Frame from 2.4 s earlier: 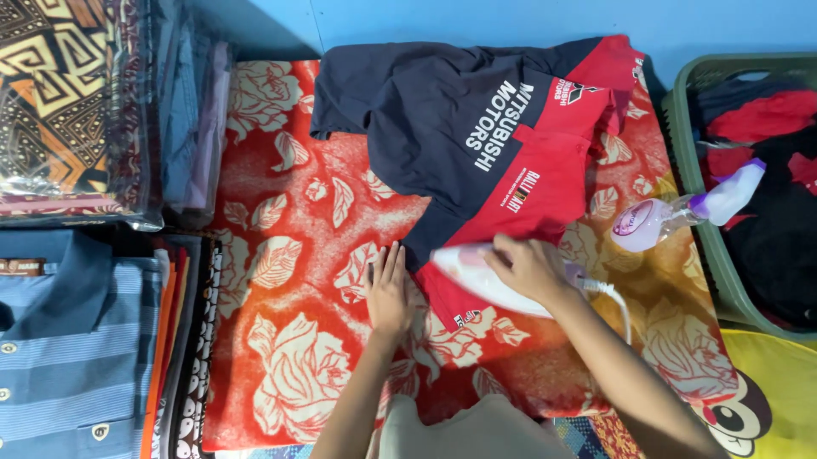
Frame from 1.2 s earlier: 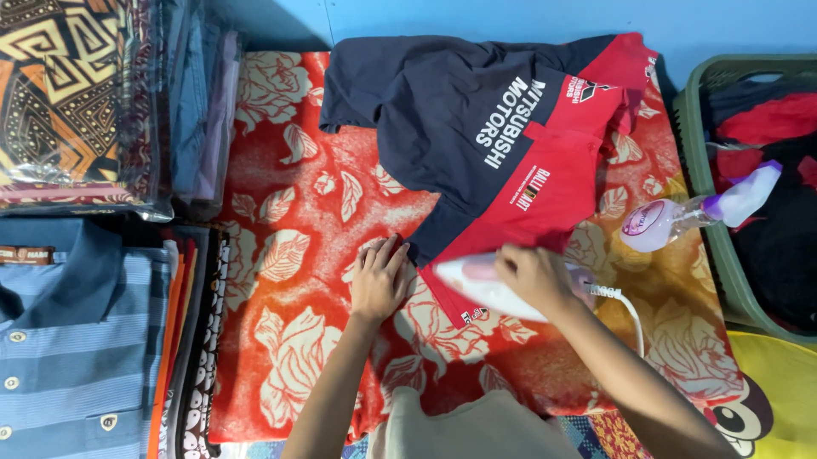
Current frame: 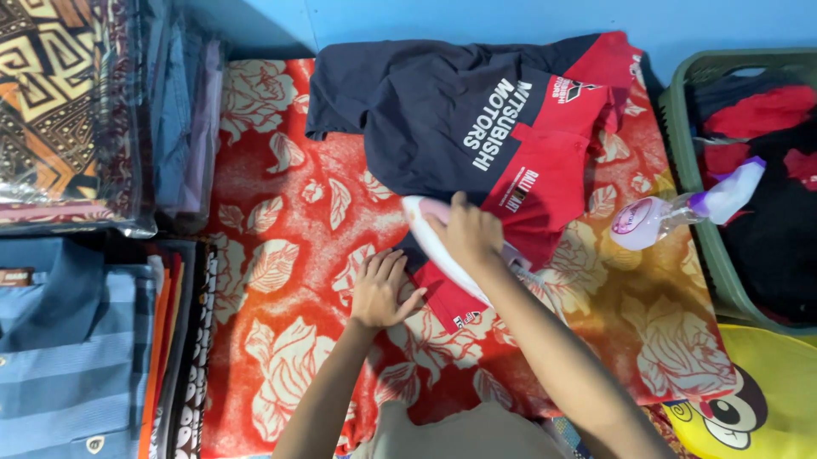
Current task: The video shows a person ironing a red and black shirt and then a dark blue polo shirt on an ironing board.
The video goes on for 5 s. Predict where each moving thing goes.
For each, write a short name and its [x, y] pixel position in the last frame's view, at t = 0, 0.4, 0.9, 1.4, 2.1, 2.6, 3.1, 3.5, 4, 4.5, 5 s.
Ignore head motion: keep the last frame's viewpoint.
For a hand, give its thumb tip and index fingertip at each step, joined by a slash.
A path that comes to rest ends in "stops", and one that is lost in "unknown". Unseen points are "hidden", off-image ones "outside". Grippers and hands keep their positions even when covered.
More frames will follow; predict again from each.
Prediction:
red and navy polo shirt: [485, 156] [479, 150] [467, 151] [472, 146] [477, 153] [469, 150] [474, 155] [470, 152] [465, 151] [474, 157] [474, 157]
white and pink iron: [457, 249] [480, 264] [450, 245] [477, 279] [474, 267] [494, 268] [427, 227] [501, 278] [420, 237] [490, 294] [456, 299]
left hand: [425, 291]/[406, 257] [423, 288]/[404, 250] [419, 284]/[403, 251] [416, 279]/[401, 253] [413, 278]/[397, 255] [413, 277]/[398, 255] [413, 278]/[396, 256] [412, 278]/[396, 256] [406, 271]/[386, 256] [388, 270]/[380, 260] [347, 281]/[339, 265]
right hand: [431, 224]/[460, 208] [457, 240]/[486, 230] [430, 219]/[459, 206] [455, 268]/[466, 248] [447, 246]/[460, 228] [478, 248]/[491, 232] [393, 199]/[409, 185] [474, 256]/[489, 237] [393, 211]/[411, 194] [475, 283]/[477, 259] [435, 305]/[433, 286]

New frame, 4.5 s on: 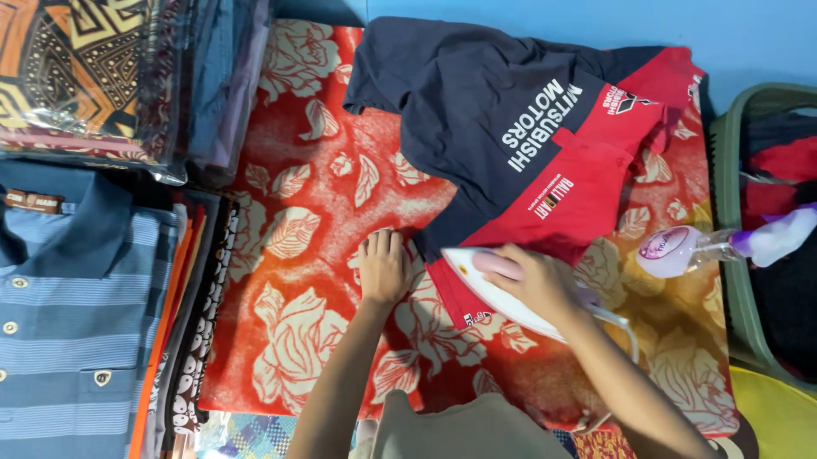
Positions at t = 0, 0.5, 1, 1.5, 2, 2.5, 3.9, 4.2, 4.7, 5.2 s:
red and navy polo shirt: [516, 150] [516, 150] [516, 150] [516, 150] [516, 150] [522, 156] [592, 139] [515, 178] stops
white and pink iron: [517, 293] [481, 289] [501, 307] [500, 319] [482, 283] [604, 346] [643, 347] stops
left hand: [406, 254]/[400, 242] [364, 258]/[359, 241] [352, 252]/[342, 241] [350, 250]/[340, 238] [347, 250]/[340, 238] [455, 341]/[455, 317] [513, 304]/[513, 295] [424, 300]/[424, 302] [420, 313]/[408, 298] [468, 290]/[448, 244]
right hand: [493, 282]/[499, 259] [449, 297]/[450, 277] [469, 300]/[469, 293] [466, 315]/[466, 303] [450, 247]/[457, 244] [584, 305]/[595, 301] [626, 18]/outside [497, 238]/[510, 219] [553, 297]/[588, 277] [719, 241]/[804, 251]

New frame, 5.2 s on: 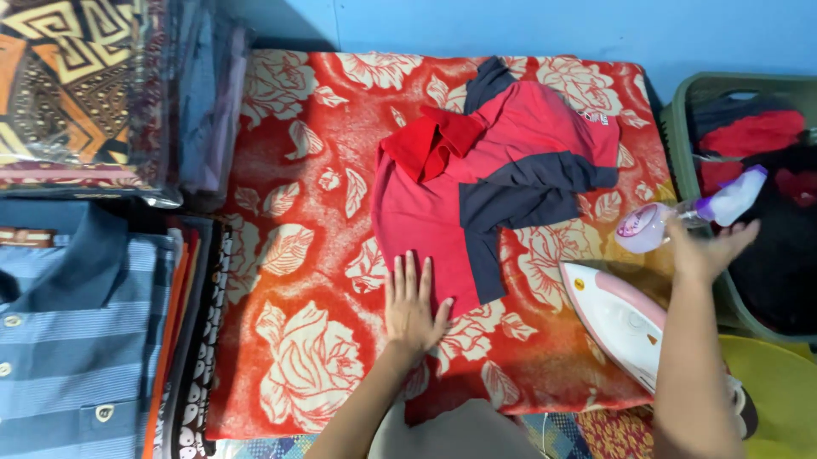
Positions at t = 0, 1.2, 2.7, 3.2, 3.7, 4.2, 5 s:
white and pink iron: [625, 325] [625, 325] [625, 325] [623, 329] [572, 316] [417, 271] [430, 298]
purple and clear spray bottle: [687, 214] [517, 374] [662, 237] stops
left hand: [452, 298]/[426, 256] [363, 314]/[328, 283] [420, 284]/[410, 260] [448, 261]/[443, 257] [378, 273]/[374, 265] [323, 271]/[300, 264] [319, 274]/[302, 266]
right hand: [674, 221]/[749, 220] [503, 334]/[502, 320] [648, 295]/[661, 291] [645, 289]/[653, 291] [563, 298]/[568, 272] [393, 251]/[390, 230] [413, 273]/[415, 247]

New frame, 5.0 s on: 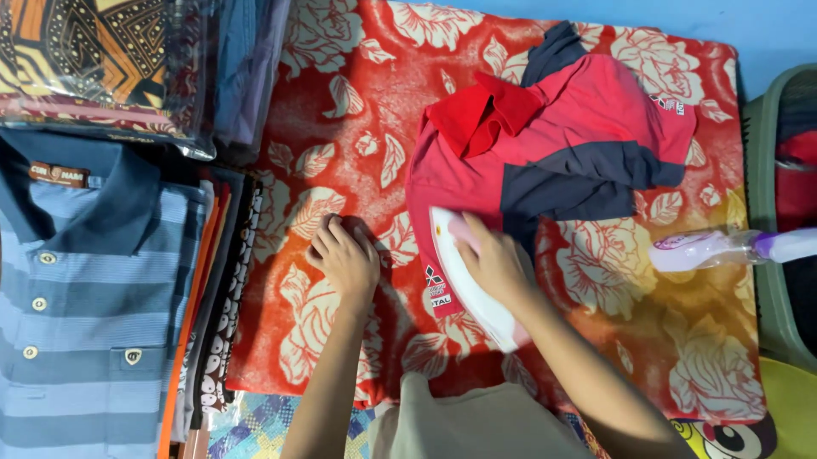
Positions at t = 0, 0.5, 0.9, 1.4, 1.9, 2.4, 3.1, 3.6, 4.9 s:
white and pink iron: [479, 278] [517, 284] [555, 319] [551, 309] [540, 308] [511, 274] [471, 249] [503, 306] [520, 281]
left hand: [359, 231]/[342, 220] [360, 232]/[342, 220] [365, 231]/[345, 219] [400, 240]/[366, 207] [439, 276]/[428, 221] [436, 275]/[422, 220] [393, 239]/[383, 208] [429, 252]/[408, 203] [433, 266]/[412, 211]
right hand: [460, 247]/[466, 219] [499, 251]/[501, 228] [541, 282]/[546, 256] [540, 271]/[547, 247] [529, 275]/[530, 251] [495, 246]/[494, 221] [450, 222]/[449, 200] [489, 278]/[486, 253] [504, 252]/[503, 228]

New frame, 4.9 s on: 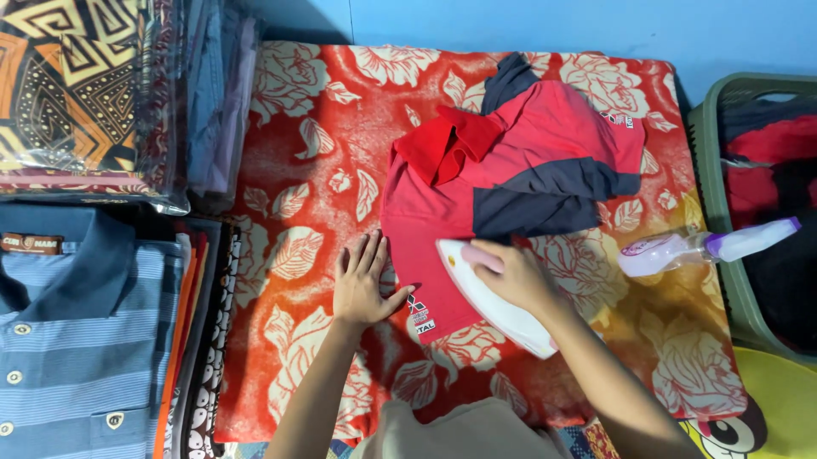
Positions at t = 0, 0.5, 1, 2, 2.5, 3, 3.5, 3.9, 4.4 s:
white and pink iron: [498, 296] [454, 270] [447, 268] [452, 271] [502, 301] [534, 327] [535, 324] [527, 309] [467, 282]
left hand: [413, 290]/[386, 239] [409, 287]/[378, 237] [402, 280]/[375, 238] [382, 269]/[374, 237] [407, 277]/[374, 238] [407, 277]/[374, 238] [407, 277]/[374, 238] [406, 276]/[373, 237] [396, 272]/[374, 237]
right hand: [478, 270]/[475, 246] [427, 247]/[424, 225] [417, 238]/[413, 218] [421, 240]/[421, 218] [479, 266]/[483, 242] [519, 289]/[520, 264] [518, 284]/[521, 261] [508, 274]/[511, 253] [440, 253]/[437, 233]

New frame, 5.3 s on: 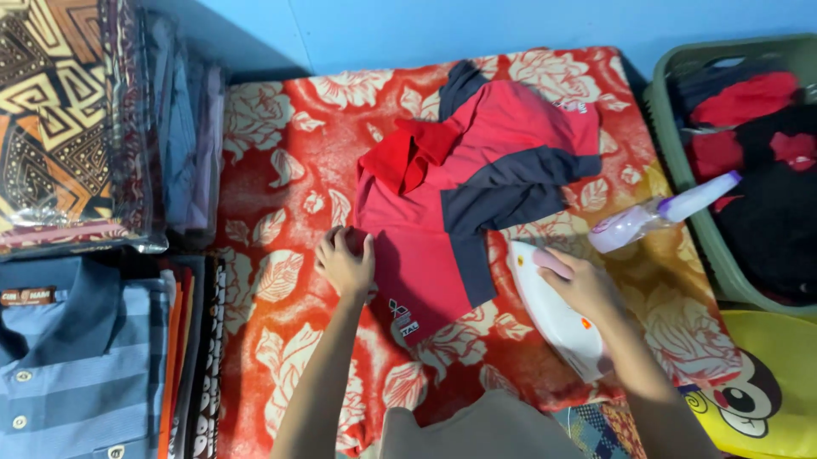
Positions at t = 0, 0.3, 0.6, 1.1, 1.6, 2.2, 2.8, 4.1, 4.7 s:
red and navy polo shirt: [466, 189] [465, 184] [493, 202] [495, 185] [482, 202] [443, 210] [430, 218] [431, 232] [428, 233]
white and pink iron: [562, 309] [624, 319] [652, 315] stops
left hand: [371, 238]/[350, 230] [368, 216]/[358, 219] [408, 313]/[414, 304] [434, 218]/[436, 212] [446, 142]/[434, 144] [337, 289]/[302, 286] [437, 310]/[427, 287] [385, 287]/[400, 279] [395, 302]/[391, 290]
right hand: [544, 275]/[547, 253] [608, 281]/[610, 260] [574, 278]/[589, 249] [430, 320]/[472, 276] unknown

